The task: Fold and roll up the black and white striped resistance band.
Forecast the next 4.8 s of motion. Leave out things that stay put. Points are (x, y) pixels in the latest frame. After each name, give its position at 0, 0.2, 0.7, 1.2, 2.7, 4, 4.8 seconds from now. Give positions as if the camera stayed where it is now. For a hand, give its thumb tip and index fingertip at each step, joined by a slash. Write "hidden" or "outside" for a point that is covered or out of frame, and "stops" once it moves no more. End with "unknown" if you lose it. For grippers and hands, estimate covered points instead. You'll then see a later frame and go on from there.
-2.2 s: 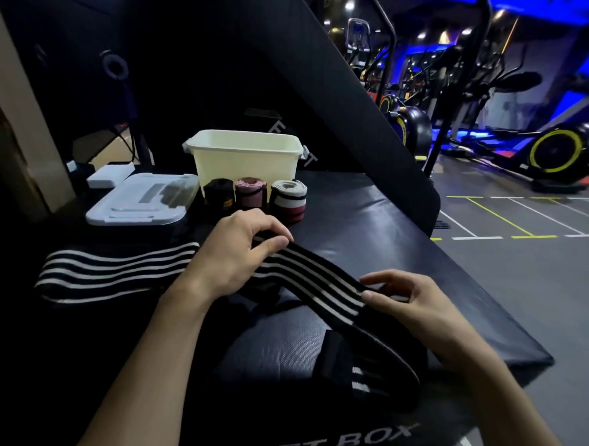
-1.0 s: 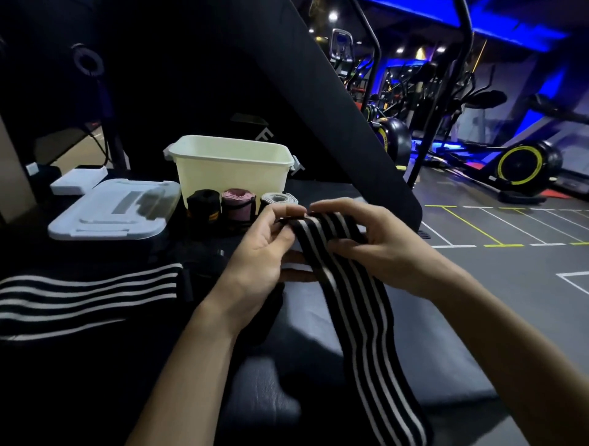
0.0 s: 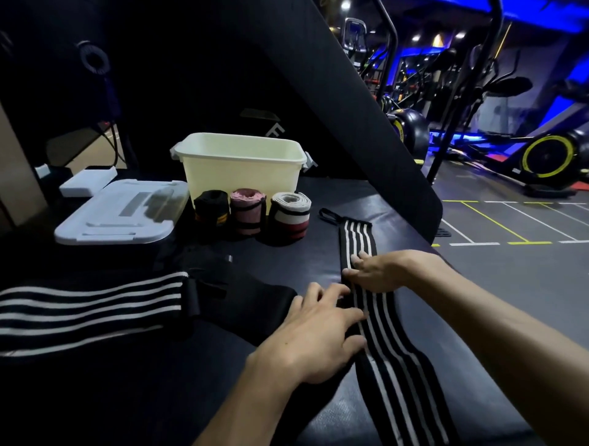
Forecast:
black and white striped band: (382, 322) (381, 309) (355, 285) stops
black and white striped band: (87, 311) (87, 311) (87, 311) (173, 289) (276, 363) (327, 213) (405, 265)
left hand: (366, 333)/(369, 309) (366, 336)/(371, 311) (199, 324)/(199, 252) (160, 258)/(168, 258) (176, 214)/(178, 206) (344, 266)/(339, 243) (396, 296)/(403, 272)
right hand: (357, 266)/(349, 260) (350, 264)/(348, 244) (233, 308)/(225, 269) (216, 319)/(214, 276) (365, 216)/(343, 237) (348, 119)/(341, 86) (407, 190)/(404, 153)

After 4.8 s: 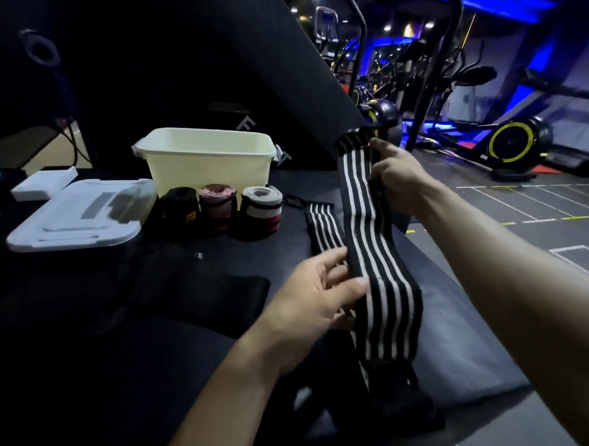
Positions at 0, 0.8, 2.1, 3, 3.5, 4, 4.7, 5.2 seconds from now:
black and white striped band: (373, 253) (350, 274) (369, 289) (377, 295) (378, 294) (382, 296) (382, 293) (385, 303)
left hand: (360, 283)/(367, 260) (352, 302)/(366, 265) (413, 373)/(411, 363) (398, 376)/(397, 359) (401, 370)/(422, 360) (386, 369)/(420, 368) (414, 378)/(417, 336) (415, 380)/(418, 354)
right hand: (373, 180)/(370, 143) (341, 222)/(327, 198) (411, 366)/(415, 370) outside/(443, 430) (438, 384)/(462, 393) (449, 389)/(462, 380) (440, 377)/(443, 361) (439, 386)/(458, 367)

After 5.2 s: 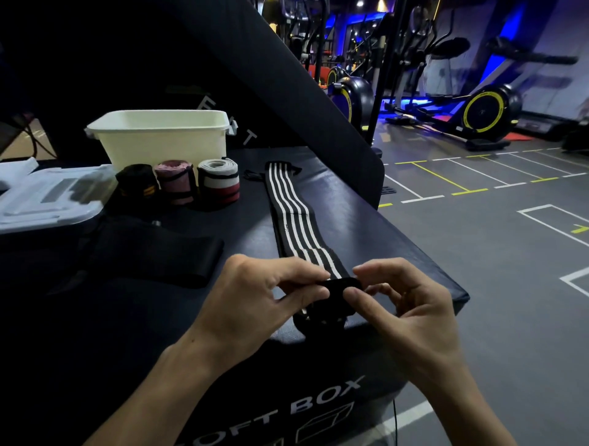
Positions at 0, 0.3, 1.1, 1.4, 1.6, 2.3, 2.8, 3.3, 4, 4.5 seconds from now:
black and white striped band: hidden hidden hidden hidden hidden (299, 170) (288, 171) (279, 177) stops
black and white striped band: (298, 230) (300, 229) (306, 249) (305, 242) (305, 243) (296, 230) (298, 229) (293, 237) (291, 242) (292, 243)
left hand: (325, 289)/(327, 268) (328, 295)/(333, 278) (303, 236)/(303, 228) (300, 226)/(276, 221) (303, 229)/(267, 227) (272, 200)/(265, 210) (316, 295)/(319, 284) (312, 313)/(312, 298) (306, 341)/(310, 332) (308, 335)/(298, 336)
right hand: (344, 292)/(356, 273) (349, 294)/(340, 284) (329, 316)/(327, 313) (334, 322)/(330, 313) (334, 324)/(333, 318) (330, 294)/(325, 290) (331, 295)/(325, 290) (333, 308)/(334, 296) (322, 337)/(329, 338) (313, 330)/(330, 342)

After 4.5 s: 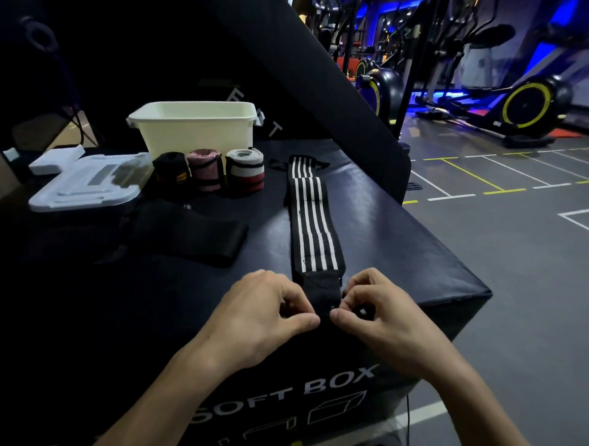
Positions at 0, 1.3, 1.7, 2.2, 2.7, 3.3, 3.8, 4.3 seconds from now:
black and white striped band: (313, 228) (312, 226) (311, 226) (310, 228) (308, 227) (306, 231) (306, 231) (308, 239)
left hand: (325, 315)/(316, 315) (324, 299)/(308, 295) (322, 303)/(312, 289) (322, 293)/(310, 289) (318, 290)/(310, 285) (323, 318)/(312, 311) (322, 296)/(312, 299) (319, 281)/(305, 288)
right hand: (330, 311)/(346, 324) (326, 295)/(346, 309) (327, 308)/(339, 306) (326, 290)/(342, 305) (321, 303)/(332, 296) (326, 310)/(335, 309) (323, 288)/(334, 300) (316, 305)/(320, 287)

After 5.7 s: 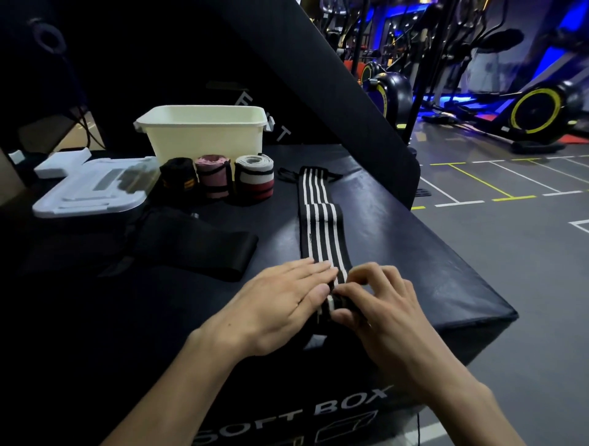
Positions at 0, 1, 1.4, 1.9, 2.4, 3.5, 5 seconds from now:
black and white striped band: (325, 246) (328, 262) (326, 258) (323, 256) (321, 253) stops
left hand: (325, 285)/(339, 264) (331, 213)/(320, 205) (324, 206)/(325, 198) (326, 207)/(324, 201) (328, 209)/(331, 208) (350, 233)/(340, 208) (346, 233)/(336, 216)
right hand: (334, 302)/(336, 293) (344, 302)/(335, 314) (345, 304)/(332, 311) (334, 285)/(337, 300) (326, 280)/(330, 286) (322, 259)/(329, 282) (326, 261)/(329, 274)

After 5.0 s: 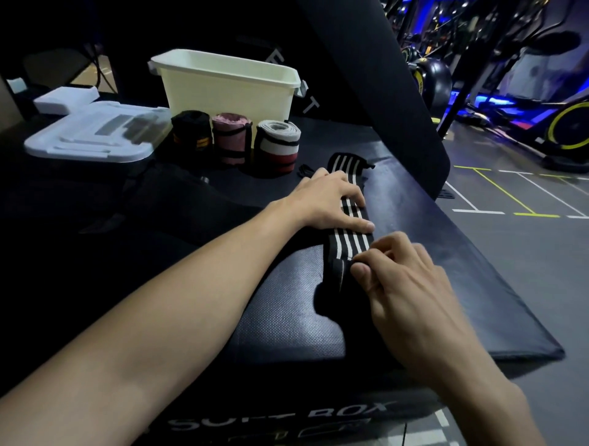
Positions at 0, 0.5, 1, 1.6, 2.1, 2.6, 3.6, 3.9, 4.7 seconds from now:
black and white striped band: (350, 244) (343, 238) (351, 236) (349, 248) (349, 237) (344, 227) (345, 229) (350, 226) (356, 213)
left hand: (375, 226)/(364, 206) (371, 219)/(368, 210) (368, 216)/(366, 197) (367, 221)/(366, 206) (351, 205)/(359, 203) (359, 218)/(360, 204) (352, 211)/(352, 204) (349, 207)/(352, 204) (347, 200)/(348, 201)
right hand: (356, 259)/(353, 273) (350, 242)/(360, 239) (339, 290)/(350, 248) (355, 256)/(357, 243) (357, 220)/(347, 218) (346, 230)/(361, 222) (353, 215)/(353, 224) (363, 203)/(355, 215) (347, 231)/(370, 180)

